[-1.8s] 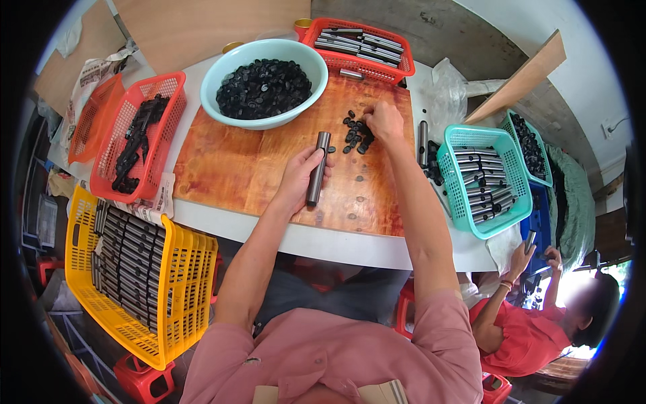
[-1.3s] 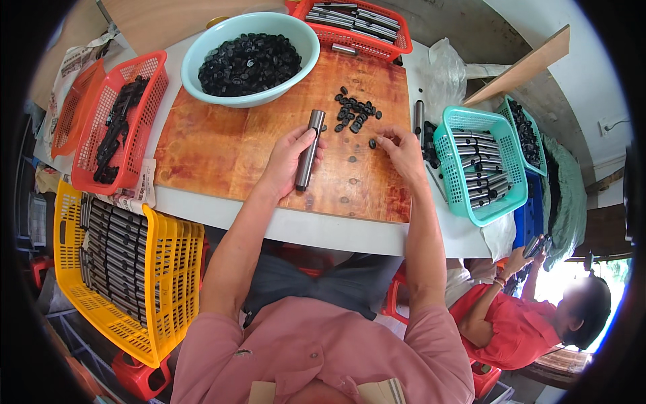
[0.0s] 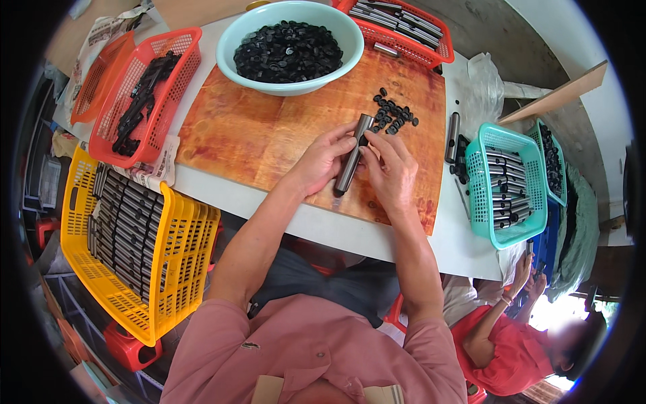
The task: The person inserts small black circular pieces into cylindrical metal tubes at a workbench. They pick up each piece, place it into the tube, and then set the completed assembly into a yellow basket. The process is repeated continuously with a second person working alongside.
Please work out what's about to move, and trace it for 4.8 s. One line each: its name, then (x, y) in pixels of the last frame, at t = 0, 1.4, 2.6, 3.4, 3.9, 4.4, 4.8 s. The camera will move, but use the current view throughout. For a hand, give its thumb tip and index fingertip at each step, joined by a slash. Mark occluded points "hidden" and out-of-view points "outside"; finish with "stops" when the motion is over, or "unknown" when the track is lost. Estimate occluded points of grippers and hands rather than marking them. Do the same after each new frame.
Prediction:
metal tube: (352, 155) (350, 167) (362, 161) (359, 165) (363, 170) (361, 160) (357, 165)
left hand: (352, 136)/(364, 124) (365, 153)/(373, 145) (371, 168)/(366, 157) (374, 172)/(365, 158) (372, 175)/(366, 165) (373, 169)/(367, 154) (372, 172)/(365, 160)
right hand: (366, 148)/(369, 135) (377, 137)/(373, 134) (385, 155)/(383, 149) (374, 126)/(380, 133) (373, 129)/(379, 134) (376, 120)/(378, 126) (372, 124)/(376, 129)

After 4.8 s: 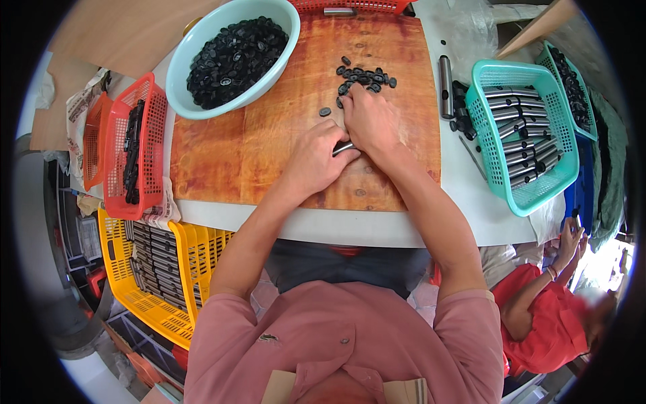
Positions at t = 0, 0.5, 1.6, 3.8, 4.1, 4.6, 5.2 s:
metal tube: (341, 148) (345, 129) (315, 126) (326, 132) (325, 131) (324, 133) (323, 136)
thin metal pick tool: (471, 157) (471, 157) (471, 157) (474, 151) (470, 145) (356, 129) (340, 137)
left hand: (358, 153)/(346, 142) (352, 132)/(341, 131) (300, 105)/(320, 101) (310, 115)/(327, 107) (310, 115)/(326, 105) (310, 116)/(327, 109) (310, 114)/(332, 107)
right hand: (346, 99)/(355, 102) (367, 76)/(364, 90) (368, 59)/(367, 53) (480, 157)/(481, 149) (474, 148)/(473, 136) (372, 128)/(366, 121) (352, 136)/(346, 129)

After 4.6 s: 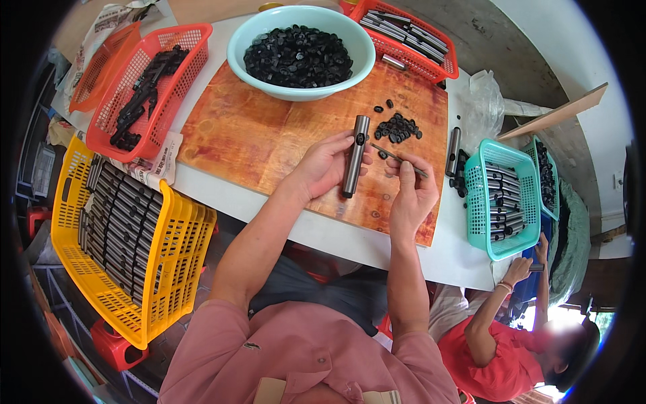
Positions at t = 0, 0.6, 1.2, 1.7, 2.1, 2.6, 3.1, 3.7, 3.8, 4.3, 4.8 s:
thin metal pick tool: (398, 160) (385, 161) (386, 164) (386, 164) (453, 187) (455, 205) stops
small black oval piece: (402, 164) (402, 164) (402, 164) (402, 164) (402, 164) (402, 164) (402, 164) (398, 166) (397, 166) (374, 152) (370, 152)
left hand: (350, 136)/(364, 136) (354, 134)/(370, 137) (356, 136)/(370, 136) (355, 137)/(367, 138) (347, 133)/(365, 137) (351, 142)/(375, 142) (349, 133)/(372, 136) (353, 138)/(370, 138) (352, 137)/(368, 137) (360, 145)/(374, 139) (363, 144)/(373, 141)
right hand: (404, 164)/(401, 157) (389, 165)/(386, 157) (386, 167)/(384, 160) (390, 166)/(386, 159) (446, 186)/(446, 179) (455, 209)/(457, 200) (405, 179)/(408, 172) (399, 171)/(406, 165) (398, 172)/(404, 164) (377, 160)/(383, 147) (372, 161)/(377, 149)

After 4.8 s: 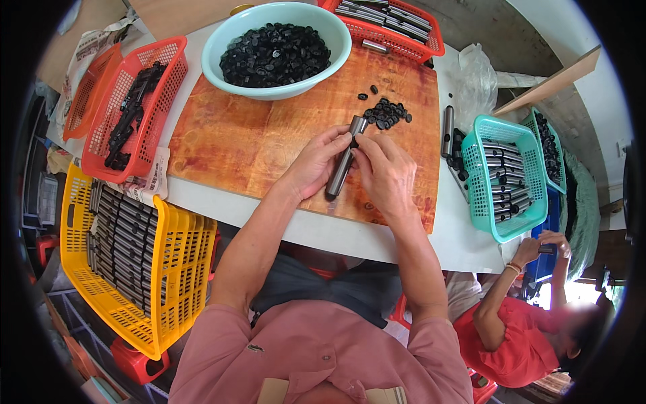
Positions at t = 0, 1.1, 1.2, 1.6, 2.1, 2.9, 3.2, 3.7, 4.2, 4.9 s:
metal tube: (345, 158) (336, 156) (337, 158) (336, 157) (338, 158) (360, 160) (361, 161) (361, 166) stops
left hand: (348, 134)/(359, 130) (340, 131)/(357, 136) (342, 132)/(358, 136) (339, 127)/(356, 135) (342, 130)/(356, 134) (361, 169)/(370, 151) (362, 171)/(366, 156) (365, 173)/(362, 162) stops
right hand: (359, 151)/(362, 139) (366, 143)/(368, 138) (365, 143)/(368, 138) (365, 146)/(367, 139) (370, 142)/(370, 137) (380, 155)/(375, 144) (381, 161)/(375, 149) (366, 129)/(369, 134) stops

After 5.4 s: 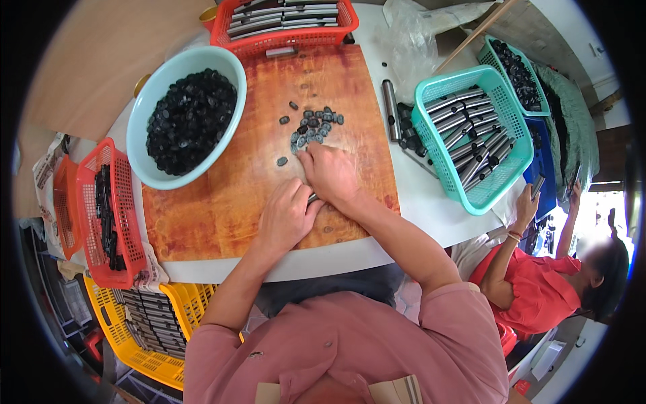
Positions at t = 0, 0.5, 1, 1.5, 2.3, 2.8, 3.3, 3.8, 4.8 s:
metal tube: (312, 199) (297, 168) (291, 193) (289, 193) (295, 195) (294, 193) (293, 195) (297, 194) (299, 196)
small black oval piece: hidden hidden hidden hidden hidden (335, 128) (343, 147) (344, 149) (297, 185)
left hand: (322, 201)/(309, 194) (302, 165)/(296, 163) (279, 168)/(298, 172) (284, 170)/(300, 167) (288, 177)/(300, 171) (283, 177)/(297, 163) (283, 179)/(294, 170) (288, 181)/(301, 169) (290, 177)/(301, 162)
right hand: (300, 150)/(311, 157) (330, 114)/(330, 122) (331, 114)/(329, 103) (330, 116)/(329, 107) (329, 121)/(327, 111) (335, 128)/(337, 121) (350, 142)/(347, 133) (349, 153)/(350, 141) (306, 187)/(302, 177)

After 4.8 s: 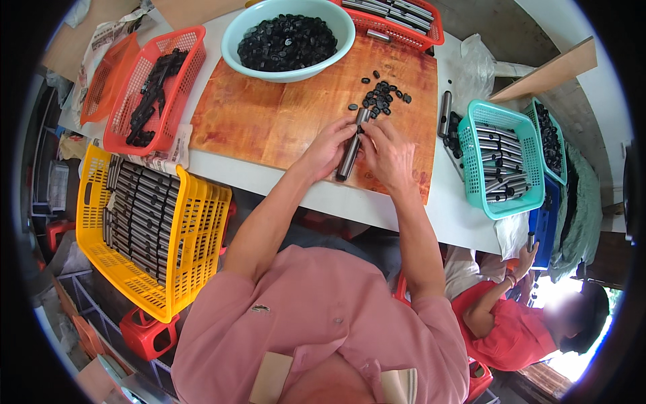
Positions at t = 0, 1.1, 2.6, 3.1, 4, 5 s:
metal tube: (352, 144) (368, 144) (366, 152) (362, 156) (360, 150) (356, 136)
left hand: (354, 125)/(366, 119) (375, 146)/(376, 138) (373, 158)/(365, 148) (371, 162)/(362, 152) (370, 157)/(365, 146) (365, 126)/(363, 130)
right hand: (365, 137)/(366, 126) (378, 127)/(377, 122) (375, 116)/(379, 118) (376, 119)/(380, 123) (375, 114)/(380, 118) (400, 106)/(393, 116)

